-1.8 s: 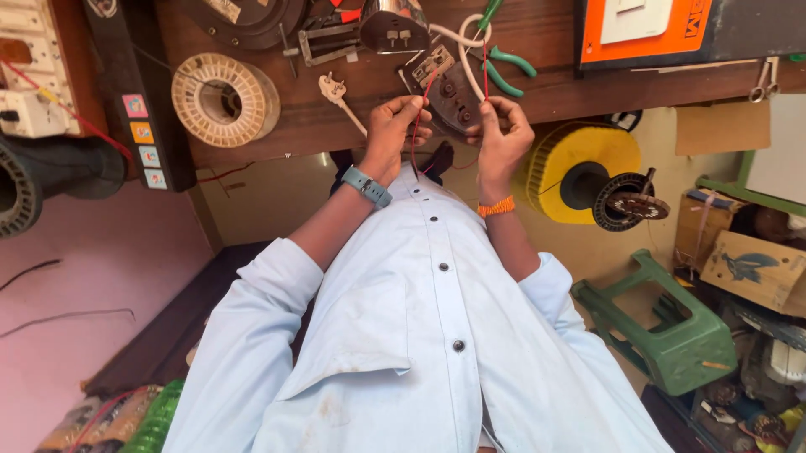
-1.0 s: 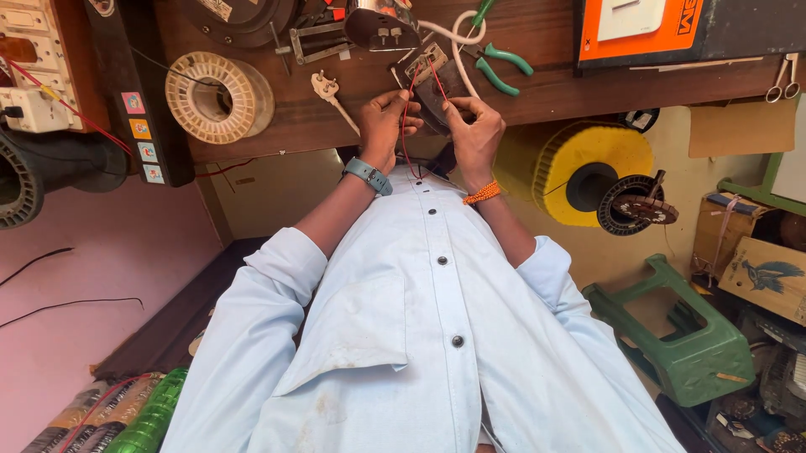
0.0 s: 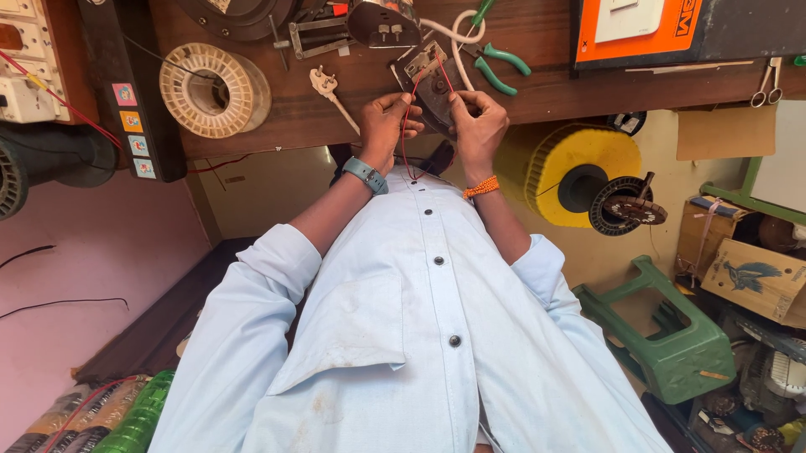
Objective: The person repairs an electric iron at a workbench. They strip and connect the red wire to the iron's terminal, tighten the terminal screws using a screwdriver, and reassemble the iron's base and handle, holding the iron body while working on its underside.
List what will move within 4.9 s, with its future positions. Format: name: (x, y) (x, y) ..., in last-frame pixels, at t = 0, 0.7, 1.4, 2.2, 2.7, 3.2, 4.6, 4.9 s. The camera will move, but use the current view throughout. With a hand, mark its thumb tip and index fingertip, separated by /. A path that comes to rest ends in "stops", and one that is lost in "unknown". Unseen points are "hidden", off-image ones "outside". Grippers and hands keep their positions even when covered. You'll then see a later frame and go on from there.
red test lead wire: (411, 99) (408, 93) (401, 86) stops
red test lead wire: (451, 89) (453, 86) (451, 87) (470, 84) (493, 171) (484, 157) (452, 90) (452, 92)
left hand: (408, 92)/(414, 96) (406, 83)/(413, 87) (401, 72)/(407, 76) (398, 73)/(406, 80) (397, 83)/(403, 88) (397, 87)/(403, 92) (397, 81)/(405, 86) (397, 81)/(405, 86)
right hand: (453, 93)/(452, 94) (457, 90)/(454, 92) (456, 92)/(454, 91) (477, 96)/(473, 95) (497, 177)/(497, 171) (490, 167)/(491, 162) (454, 97)/(457, 93) (455, 98)/(458, 94)

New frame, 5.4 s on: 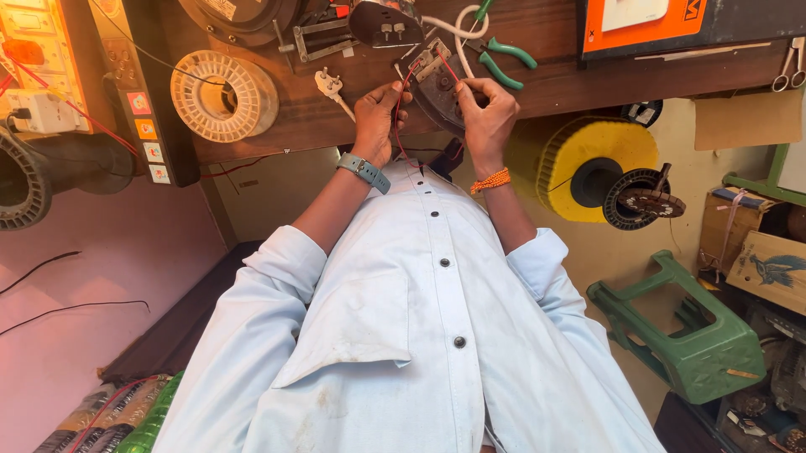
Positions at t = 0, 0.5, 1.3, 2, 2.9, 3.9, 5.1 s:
red test lead wire: (403, 88) (404, 87) (407, 88) (408, 97) (430, 102) (562, 192) (520, 254)
red test lead wire: (456, 82) (466, 79) (460, 93) (446, 94) (475, 101) (573, 197) (528, 258)
left hand: (401, 78)/(409, 82) (402, 78)/(409, 82) (404, 80)/(412, 84) (408, 85)/(421, 89) (430, 109)/(437, 111) outside (86, 32)/(46, 12)
right hand: (460, 84)/(462, 82) (473, 79)/(469, 82) (465, 96)/(465, 97) (452, 97)/(454, 102) (474, 111)/(468, 116) (560, 199)/(560, 201) (525, 245)/(525, 247)

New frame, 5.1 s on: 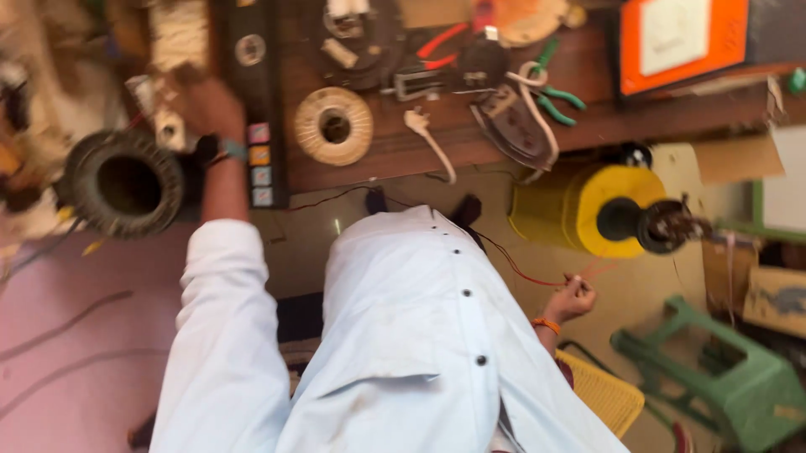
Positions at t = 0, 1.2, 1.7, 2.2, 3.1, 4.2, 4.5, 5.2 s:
red and chrome iron body: (481, 58) (481, 58) (481, 58) (481, 58) (490, 48) (415, 85) (433, 92) (452, 56)
green-handled screwdriver: (544, 57) (544, 57) (544, 57) (544, 57) (544, 57) (574, 136) (557, 130) (557, 100)

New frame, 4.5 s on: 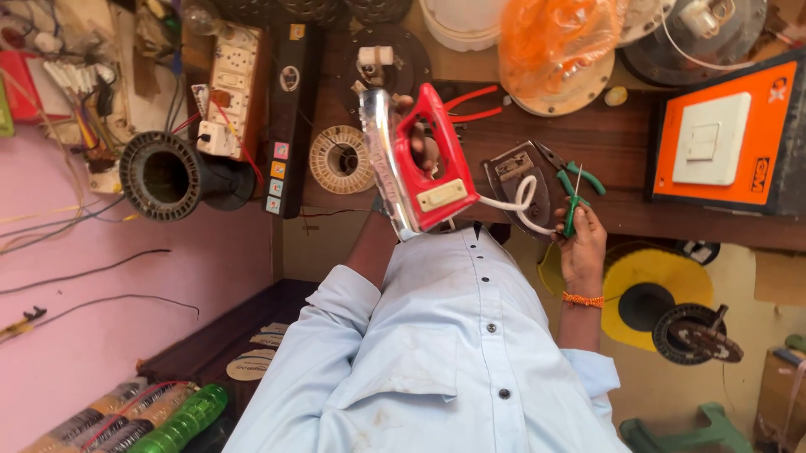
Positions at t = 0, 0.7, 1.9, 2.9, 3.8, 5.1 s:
red and chrome iron body: (418, 161) (459, 124) (458, 124) (467, 128) (488, 138) (502, 123)
green-handled screwdriver: (573, 209) (561, 188) (571, 198) (566, 199) (499, 175) (526, 160)
left hand: (376, 141)/(409, 103) (445, 129)/(425, 102) (447, 123)/(435, 106) (458, 130)/(443, 107) (479, 139)/(464, 116) (498, 148)/(494, 105)
right hand: (580, 209)/(570, 202) (574, 185)/(558, 179) (580, 202)/(572, 193) (572, 200)/(568, 192) (503, 172)/(503, 154) (529, 180)/(530, 139)

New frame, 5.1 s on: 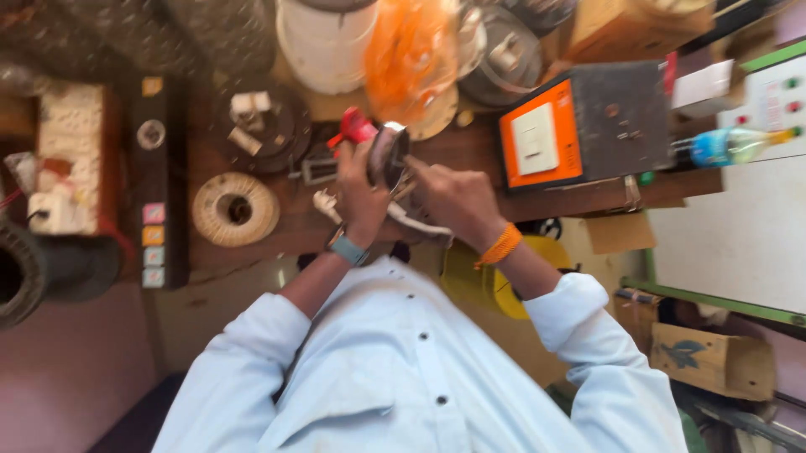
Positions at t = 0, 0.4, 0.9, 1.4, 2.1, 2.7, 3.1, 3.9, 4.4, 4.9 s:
red and chrome iron body: (382, 151) (372, 157) (374, 167) (371, 159) (366, 168) (362, 165) (364, 166) (370, 166) stops
green-handled screwdriver: (416, 170) (398, 176) (396, 185) (406, 177) (399, 182) (398, 176) (401, 178) (406, 175) (407, 176) (410, 169)
left hand: (385, 171)/(373, 135) (374, 167)/(362, 146) (373, 177)/(365, 157) (370, 166)/(360, 146) (366, 167)/(359, 155) (361, 166)/(354, 155) (363, 168)/(356, 156) (368, 168)/(359, 154) (373, 169)/(361, 150) (373, 164)/(365, 147)
right hand: (418, 192)/(410, 158) (397, 183)/(400, 173) (399, 186)/(394, 199) (401, 181)/(398, 162) (388, 179)/(408, 185) (381, 185)/(400, 169) (386, 180)/(406, 171) (390, 177)/(414, 172) (396, 182)/(423, 178) (392, 173)/(413, 161)

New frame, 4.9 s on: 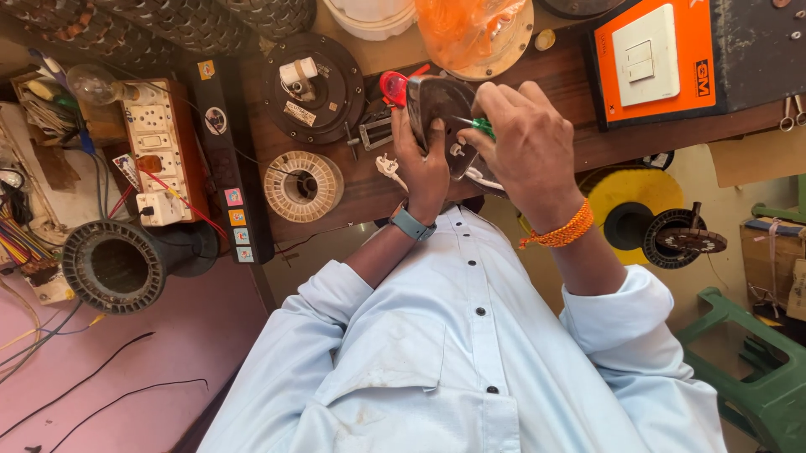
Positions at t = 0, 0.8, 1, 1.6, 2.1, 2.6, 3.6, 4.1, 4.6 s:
red and chrome iron body: (438, 116) (454, 119) (452, 115) (456, 123) (446, 135) (451, 135) (416, 126) (455, 112) (495, 126)
green-handled screwdriver: (479, 125) (498, 125) (478, 120) (470, 113) (448, 124) (553, 90) (536, 135) (501, 144) (501, 162)
left hand: (437, 118)/(426, 98) (449, 140)/(439, 97) (455, 144)/(441, 95) (456, 145)/(451, 104) (444, 147)/(435, 112) (433, 151)/(425, 116) (403, 138)/(388, 108) (453, 122)/(428, 81) (472, 161)/(455, 122)
right hand: (457, 132)/(482, 114) (473, 124)/(481, 115) (457, 114)/(472, 108) (459, 109)/(467, 106) (455, 116)/(449, 109) (528, 87)/(535, 88) (512, 134)/(515, 135) (455, 176)/(504, 91) (510, 189)/(511, 124)

